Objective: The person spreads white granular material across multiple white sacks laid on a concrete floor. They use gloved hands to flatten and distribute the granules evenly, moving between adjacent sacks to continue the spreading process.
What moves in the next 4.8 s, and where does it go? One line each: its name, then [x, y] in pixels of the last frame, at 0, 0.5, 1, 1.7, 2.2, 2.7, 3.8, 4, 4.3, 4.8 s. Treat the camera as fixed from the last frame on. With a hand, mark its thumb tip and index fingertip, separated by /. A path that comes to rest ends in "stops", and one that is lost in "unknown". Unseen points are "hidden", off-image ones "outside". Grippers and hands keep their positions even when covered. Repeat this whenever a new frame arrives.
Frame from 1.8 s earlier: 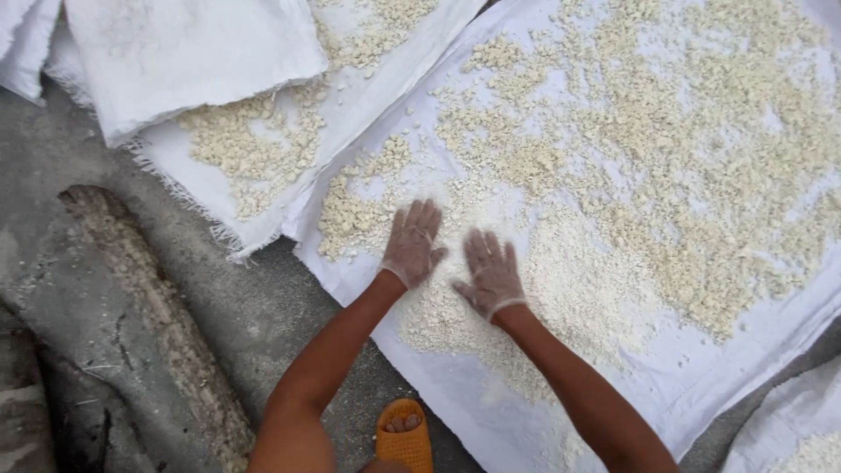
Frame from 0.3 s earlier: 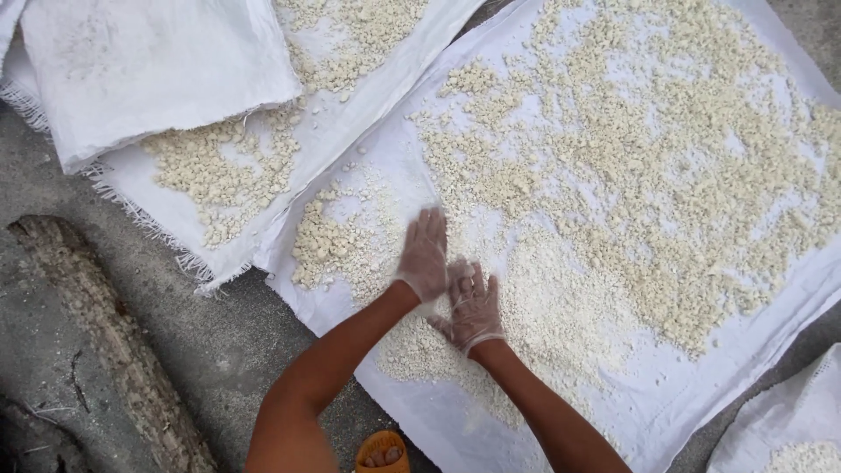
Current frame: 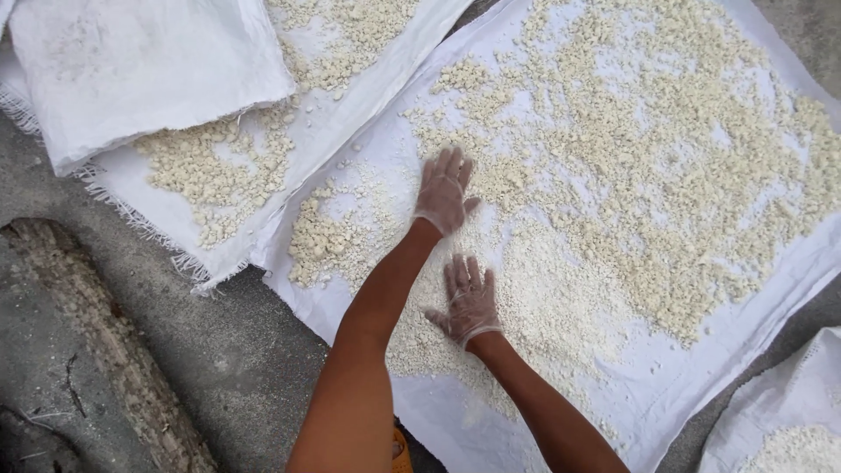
white granules: [499, 282] [476, 278] stops
left hand: [481, 200]/[467, 161] [393, 244]/[367, 201] [418, 212]/[390, 175] [422, 216]/[385, 178] [426, 228]/[396, 185] [408, 175]/[370, 134] [449, 262]/[429, 218] [462, 228]/[441, 182] [442, 186]/[436, 169] [364, 187]/[359, 187]

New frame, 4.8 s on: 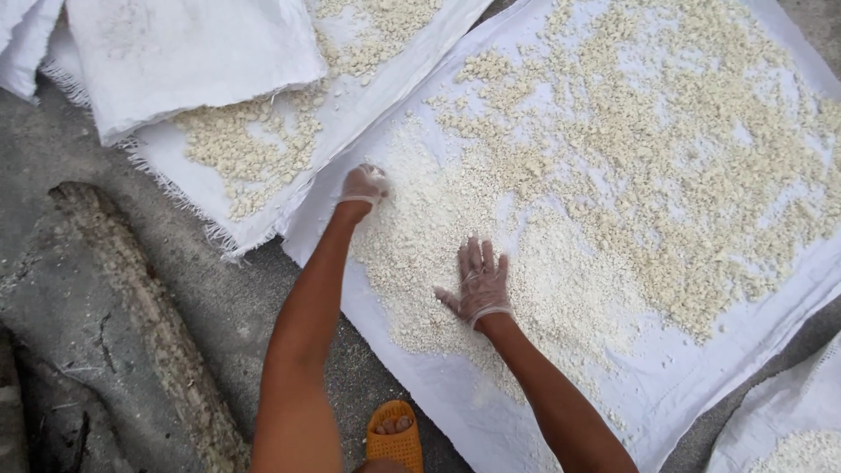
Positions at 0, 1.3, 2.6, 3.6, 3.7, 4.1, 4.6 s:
left hand: [386, 173]/[381, 172] [432, 264]/[430, 238] [376, 234]/[367, 230] [460, 279]/[462, 278] [456, 265]/[454, 265] [442, 259]/[435, 246] [475, 303]/[474, 304]
right hand: [431, 296]/[462, 250] [434, 287]/[464, 250] [452, 243]/[460, 242] [489, 368]/[474, 336] [498, 374]/[475, 347] [540, 280]/[545, 271] [511, 351]/[516, 330]

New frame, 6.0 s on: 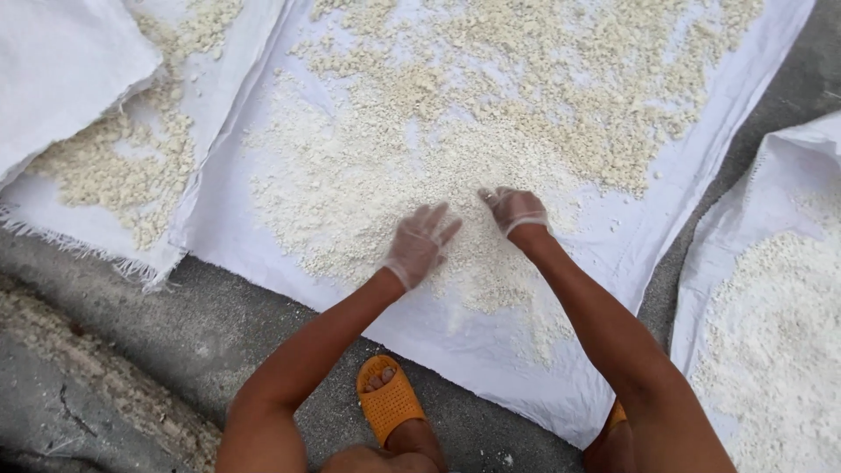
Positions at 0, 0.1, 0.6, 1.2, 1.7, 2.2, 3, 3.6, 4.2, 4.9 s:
left hand: [443, 256]/[456, 218] [448, 239]/[461, 216] [410, 185]/[404, 191] [439, 182]/[428, 203] [413, 210]/[417, 211] [317, 182]/[318, 178] [412, 209]/[399, 214] [428, 241]/[436, 240] [415, 221]/[417, 208] [413, 145]/[385, 125]
right hand: [471, 196]/[488, 194] [491, 195]/[507, 182] [519, 195]/[520, 194] [499, 192]/[510, 180] [493, 229]/[504, 228] [454, 267]/[450, 233] [478, 220]/[499, 217] [511, 266]/[519, 249] [481, 222]/[494, 218] [494, 206]/[517, 183]

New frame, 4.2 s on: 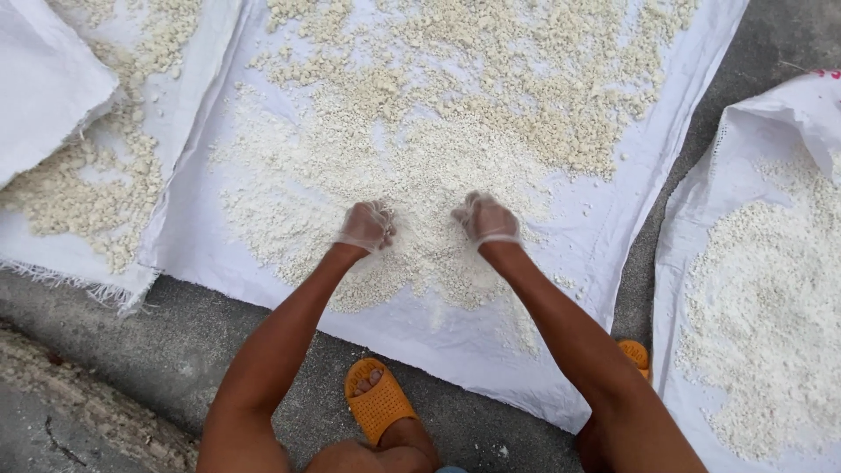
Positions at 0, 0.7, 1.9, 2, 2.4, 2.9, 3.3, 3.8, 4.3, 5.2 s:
white granules: [394, 204] [388, 202] [410, 183] [410, 184] [405, 180] [401, 178] [395, 165] [397, 159] [395, 151] [389, 154]
left hand: [388, 222]/[389, 209] [377, 147]/[348, 129] [439, 134]/[441, 103] [432, 140]/[433, 109] [508, 106]/[486, 63] [437, 129]/[411, 76] [391, 33]/[332, 2] [423, 46]/outside [414, 99]/[389, 76] [358, 59]/[302, 15]
right hand: [452, 217]/[466, 212] [463, 200]/[484, 176] [518, 202]/[562, 171] [518, 202]/[561, 171] [518, 200]/[562, 170] [521, 199]/[562, 171] [522, 186]/[565, 165] stops

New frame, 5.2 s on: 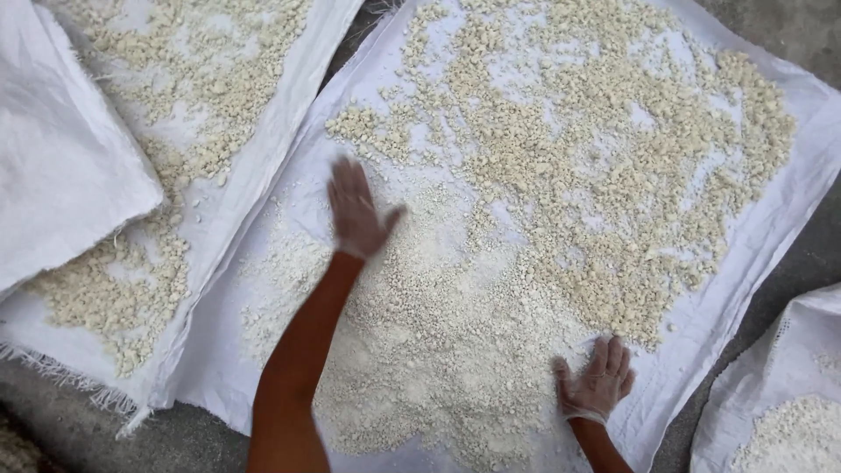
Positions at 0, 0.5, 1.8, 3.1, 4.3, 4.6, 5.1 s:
white granules: [420, 315] [427, 309] [441, 300] [449, 303] [449, 291] [461, 291] [452, 296]
left hand: [405, 213]/[356, 161] [432, 162]/[392, 117] [522, 161]/[490, 127] [531, 250]/[513, 183] [587, 205]/[570, 147] [557, 295]/[537, 230] [547, 287]/[554, 249]

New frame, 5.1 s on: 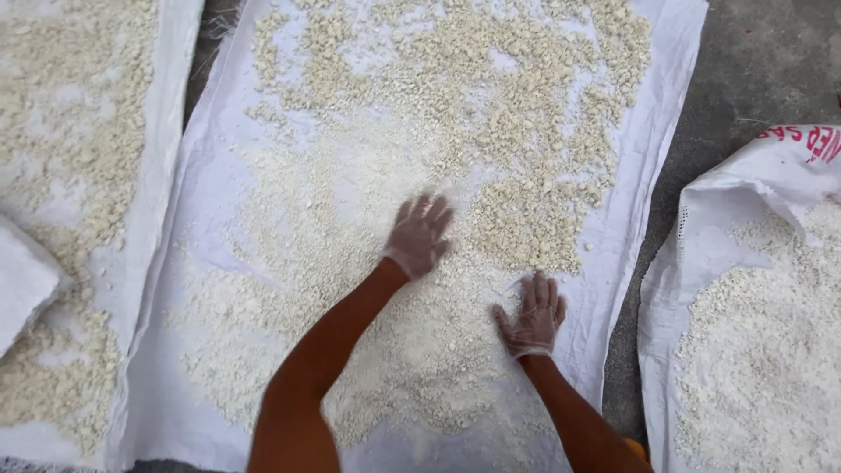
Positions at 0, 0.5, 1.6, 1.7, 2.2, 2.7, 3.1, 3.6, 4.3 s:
white granules: [368, 282] [354, 295] [363, 301] [359, 295] [363, 306] [355, 312] [351, 319] stops
left hand: [452, 246]/[451, 210] [367, 291]/[358, 262] [427, 291]/[413, 285] [409, 304]/[407, 297] [347, 283]/[345, 280] [339, 325]/[342, 315] [385, 366]/[385, 341] [330, 294]/[332, 309] [342, 283]/[336, 271]
right hand: [494, 312]/[525, 279] [436, 242]/[448, 224] [448, 371]/[444, 351] [452, 366]/[453, 358] [434, 311]/[432, 292] [439, 290]/[451, 286] [444, 328]/[459, 308] [437, 415]/[443, 392] [566, 449]/[599, 448]

